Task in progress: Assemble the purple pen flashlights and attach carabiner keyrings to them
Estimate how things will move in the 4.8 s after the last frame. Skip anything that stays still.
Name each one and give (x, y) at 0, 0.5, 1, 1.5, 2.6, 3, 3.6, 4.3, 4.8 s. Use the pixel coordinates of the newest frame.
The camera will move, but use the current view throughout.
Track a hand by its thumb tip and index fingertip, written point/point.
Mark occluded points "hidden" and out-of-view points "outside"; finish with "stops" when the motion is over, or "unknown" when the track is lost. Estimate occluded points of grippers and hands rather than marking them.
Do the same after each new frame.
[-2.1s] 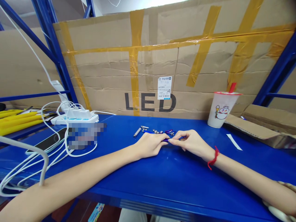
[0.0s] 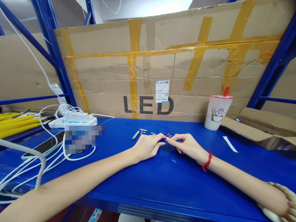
right hand: (166, 139)/(168, 145) (168, 139)/(167, 137) (167, 141)/(169, 141) (167, 143)/(168, 142) (166, 138)/(169, 141) (168, 139)/(168, 138) (166, 142)/(169, 144) (167, 139)/(167, 138) (168, 137)/(169, 138)

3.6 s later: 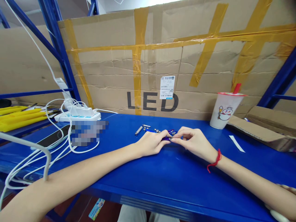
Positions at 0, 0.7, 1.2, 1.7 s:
right hand: (170, 139)/(173, 141) (171, 136)/(172, 135) (172, 134)/(173, 134) (171, 138)/(174, 139)

